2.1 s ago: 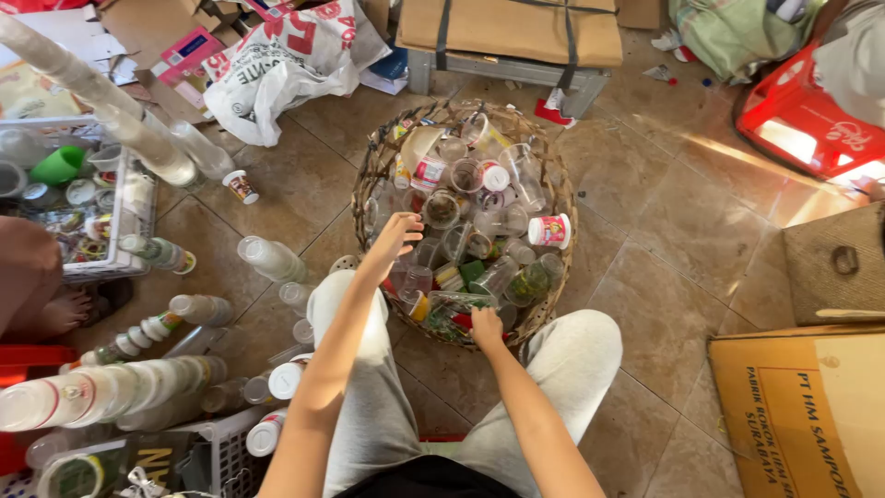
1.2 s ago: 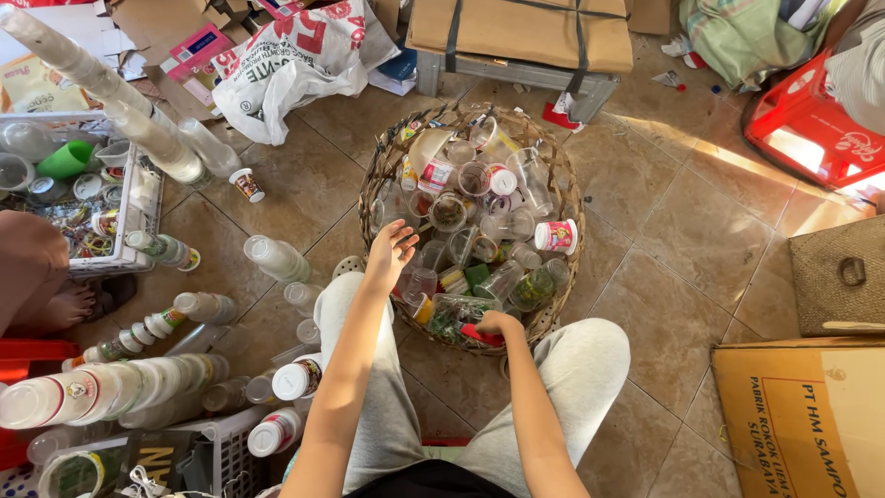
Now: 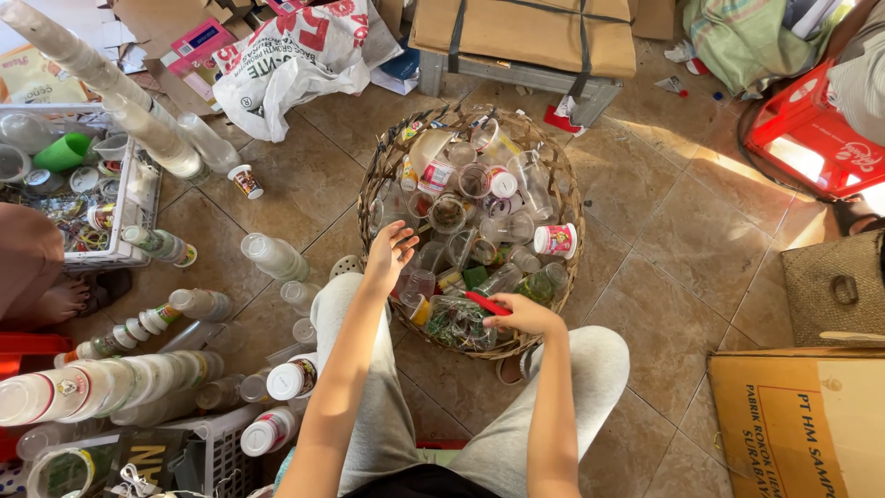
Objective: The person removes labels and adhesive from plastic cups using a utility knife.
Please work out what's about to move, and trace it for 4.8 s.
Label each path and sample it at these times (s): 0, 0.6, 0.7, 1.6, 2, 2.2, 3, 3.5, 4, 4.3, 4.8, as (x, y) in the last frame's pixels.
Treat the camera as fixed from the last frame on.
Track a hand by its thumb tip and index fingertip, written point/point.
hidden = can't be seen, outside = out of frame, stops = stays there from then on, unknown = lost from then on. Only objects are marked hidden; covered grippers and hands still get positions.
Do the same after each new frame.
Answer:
red utility knife: (488, 304) (531, 232) (532, 227) (496, 225) (545, 213) (538, 212) (557, 217) (549, 228) (504, 240) (479, 247) (477, 248)
stack of clear printed plastic cups: (474, 181) (474, 181) (474, 181) (460, 167) (489, 212) (501, 222) (493, 224) (482, 202) (455, 189) (440, 189) (437, 194)
left hand: (393, 226)/(403, 222) (443, 180)/(443, 177) (447, 183)/(446, 177) (436, 163)/(439, 153) (466, 213)/(468, 199) (487, 219)/(491, 206) (466, 191)/(474, 187) (419, 187)/(475, 176) (431, 177)/(463, 173) (405, 174)/(452, 170) (410, 178)/(449, 182)
right hand: (485, 324)/(487, 311) (519, 244)/(533, 229) (522, 237)/(537, 221) (491, 240)/(503, 222) (524, 217)/(537, 211) (521, 223)/(534, 212) (525, 225)/(543, 217) (520, 223)/(536, 225) (492, 240)/(502, 236) (473, 259)/(483, 231) (473, 263)/(464, 236)

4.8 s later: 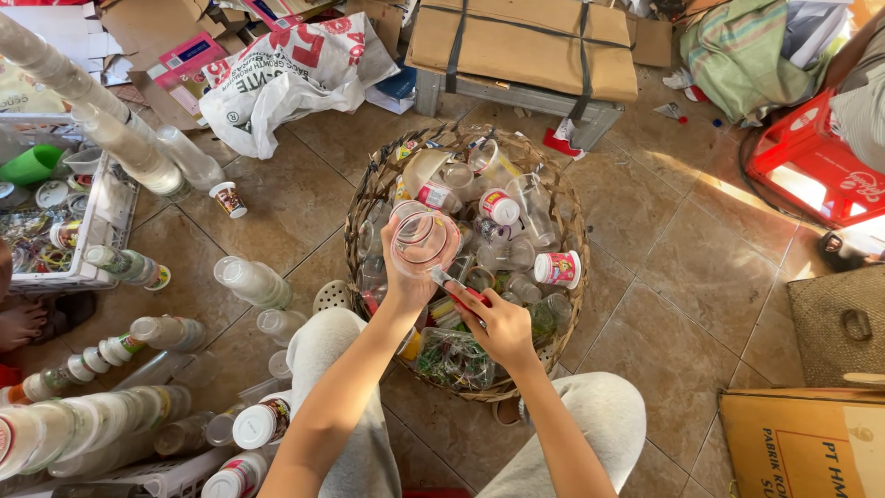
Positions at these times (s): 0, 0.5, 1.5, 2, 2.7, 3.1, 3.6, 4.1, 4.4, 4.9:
red utility knife: (463, 293) (465, 295) (483, 292) (489, 287) (499, 282) (509, 285) (500, 285) (497, 285) (492, 284) (482, 282)
stack of clear printed plastic cups: (422, 238) (424, 237) (459, 242) (471, 255) (464, 251) (463, 255) (454, 249) (457, 252) (453, 249) (445, 243)
left hand: (393, 216)/(436, 223) (395, 220)/(430, 224) (459, 248)/(473, 234) (466, 254)/(484, 250) (473, 252)/(490, 253) (472, 254)/(484, 250) (473, 246)/(453, 249) (473, 253)/(441, 251) (466, 248)/(448, 249) (456, 235)/(444, 236)
right hand: (459, 309)/(450, 281) (461, 307)/(453, 282) (472, 301)/(465, 284) (473, 292)/(472, 270) (485, 290)/(485, 264) (494, 286)/(496, 259) (486, 285)/(488, 261) (488, 277)/(492, 256) (480, 275)/(484, 252) (474, 280)/(479, 250)

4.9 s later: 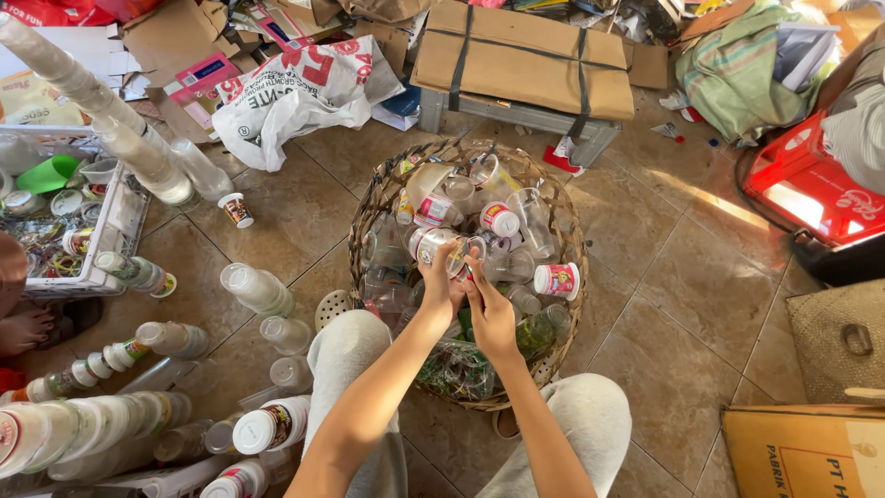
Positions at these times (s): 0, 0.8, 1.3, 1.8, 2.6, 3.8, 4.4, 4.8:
red utility knife: (476, 286) (483, 289) (479, 307) (481, 289) (485, 285) (486, 283) (487, 282) (494, 285)
left hand: (451, 242)/(440, 244) (455, 249)/(438, 245) (451, 248)/(444, 243) (453, 247)/(474, 249) (457, 248)/(466, 243) (455, 253)/(455, 241) (457, 255)/(459, 244) (457, 254)/(450, 235)
right hand: (468, 284)/(472, 256) (474, 285)/(480, 254) (471, 287)/(484, 251) (471, 287)/(493, 249) stops

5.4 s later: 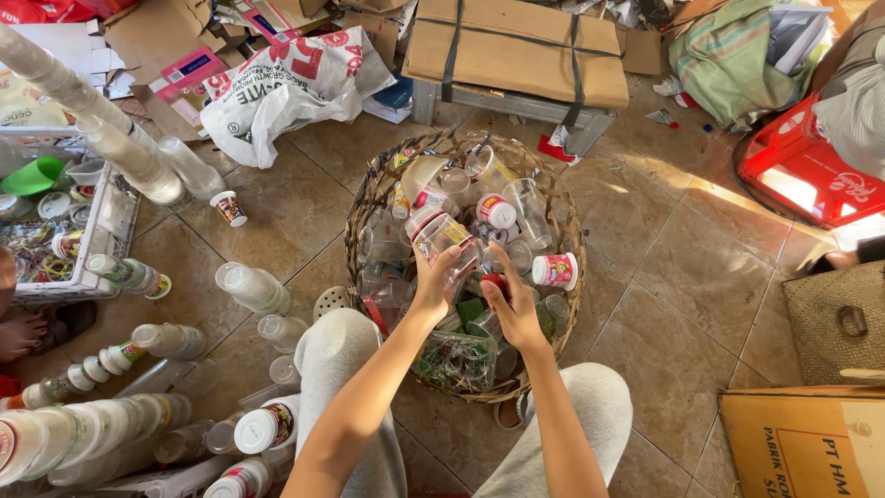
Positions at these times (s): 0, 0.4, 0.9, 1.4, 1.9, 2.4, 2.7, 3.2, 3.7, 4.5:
stack of clear printed plastic cups: (444, 239) (446, 237) (438, 233) (415, 233) (436, 240) (430, 231) (432, 229) (437, 230) (446, 226) (437, 229)
left hand: (454, 249)/(437, 224) (462, 251)/(436, 220) (467, 249)/(408, 199) (451, 246)/(375, 207) (467, 259)/(406, 209) (456, 242)/(399, 206) (458, 239)/(399, 205) (455, 235)/(417, 214) (472, 247)/(429, 210) (461, 242)/(413, 200)
right hand: (483, 282)/(494, 244) (491, 281)/(499, 247) (488, 284)/(494, 247) (486, 293)/(486, 258) (490, 286)/(492, 254) (478, 283)/(480, 252) (485, 276)/(485, 246) (483, 273)/(486, 245) (495, 269)/(496, 242) (497, 276)/(488, 249)

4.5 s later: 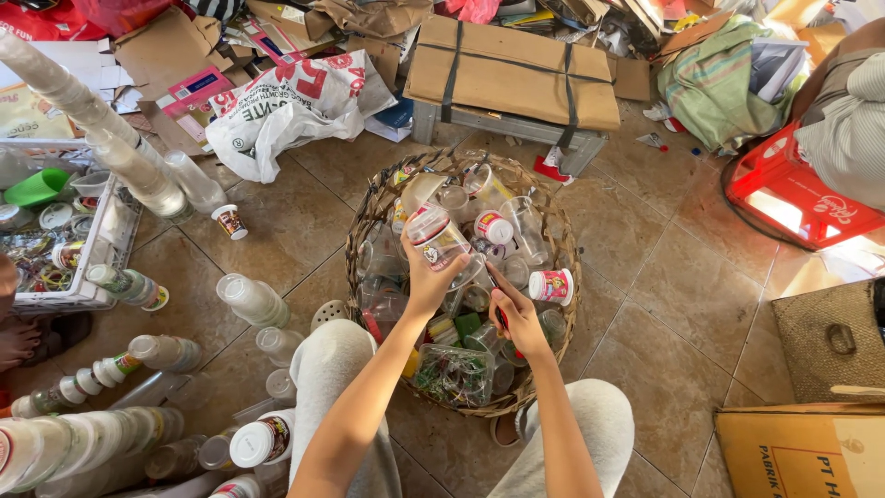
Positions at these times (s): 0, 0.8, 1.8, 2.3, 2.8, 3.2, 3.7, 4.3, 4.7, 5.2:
red utility knife: (498, 304) (495, 303) (495, 308) (488, 296) (466, 313) (476, 304) (488, 300) (497, 293) (522, 297) (516, 367)
stack of clear printed plastic cups: (441, 243) (439, 244) (436, 247) (441, 239) (438, 239) (436, 241) (440, 245) (444, 258) (448, 267) (418, 248)
left hand: (465, 256)/(419, 215) (465, 258)/(409, 214) (436, 240)/(440, 237) (432, 239)/(458, 230) (436, 244)/(442, 222) (432, 238)/(453, 233) (437, 237)/(454, 235) (446, 243)/(463, 245) (449, 247)/(461, 254) (408, 229)/(418, 229)
right hand: (499, 290)/(490, 264) (494, 297)/(486, 269) (492, 288)/(491, 256) (482, 297)/(479, 266) (458, 318)/(451, 286) (467, 308)/(460, 276) (477, 301)/(471, 271) (491, 293)/(485, 264) (497, 291)/(489, 266) (476, 374)/(475, 362)

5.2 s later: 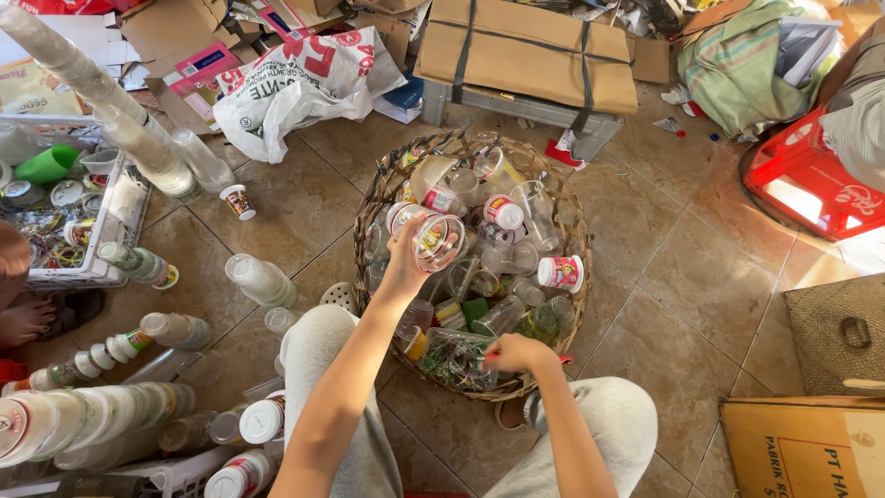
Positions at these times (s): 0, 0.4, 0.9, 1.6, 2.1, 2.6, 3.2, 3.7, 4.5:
red utility knife: (523, 357) (522, 341) (539, 289) (489, 286) (493, 284) (497, 279) (491, 277) (505, 272) (494, 274)
stack of clear printed plastic cups: (426, 235) (427, 237) (445, 262) (467, 251) (466, 253) (464, 254) (458, 253) stops
left hand: (417, 216)/(426, 216) (412, 216)/(412, 222) (454, 257)/(432, 252) (458, 250)/(488, 258) (474, 257)/(482, 251) (476, 261)/(466, 248) (475, 258)/(461, 253) (481, 262)/(451, 253) (471, 259)/(452, 254)
right hand: (483, 363)/(481, 351) (486, 353)/(502, 341) (520, 284)/(533, 295) (479, 286)/(478, 258) (488, 276)/(489, 250) (492, 270)/(496, 247) (484, 267)/(487, 244) (497, 265)/(505, 243) (485, 270)/(492, 247)

